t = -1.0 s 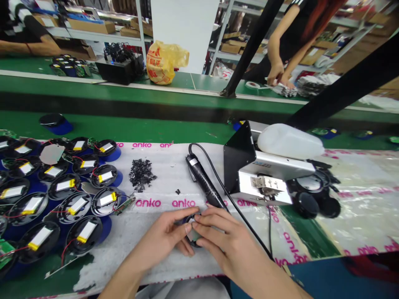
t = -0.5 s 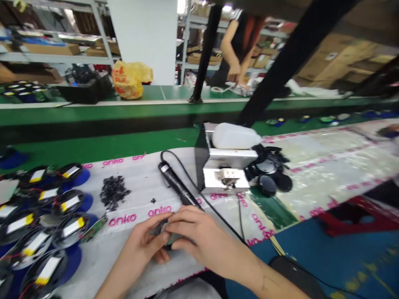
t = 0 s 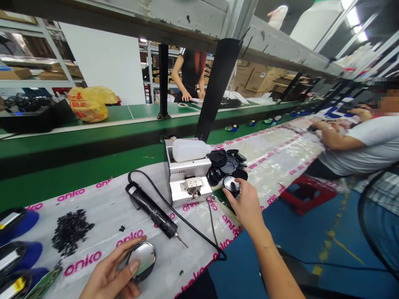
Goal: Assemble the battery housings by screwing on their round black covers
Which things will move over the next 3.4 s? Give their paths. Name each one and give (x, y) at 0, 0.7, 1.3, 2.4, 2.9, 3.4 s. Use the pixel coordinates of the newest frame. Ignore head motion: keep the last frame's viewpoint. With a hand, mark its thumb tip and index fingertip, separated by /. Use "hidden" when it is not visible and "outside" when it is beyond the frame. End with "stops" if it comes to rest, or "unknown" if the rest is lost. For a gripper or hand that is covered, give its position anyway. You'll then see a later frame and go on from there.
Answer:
round black cover: (231, 186) (184, 262) (162, 255) (148, 259) (146, 255) (144, 255)
right hand: (227, 186)/(233, 180) (179, 286)/(179, 240) (155, 273)/(152, 241) (144, 278)/(133, 247) (149, 234)/(135, 213) (148, 215)/(145, 193)

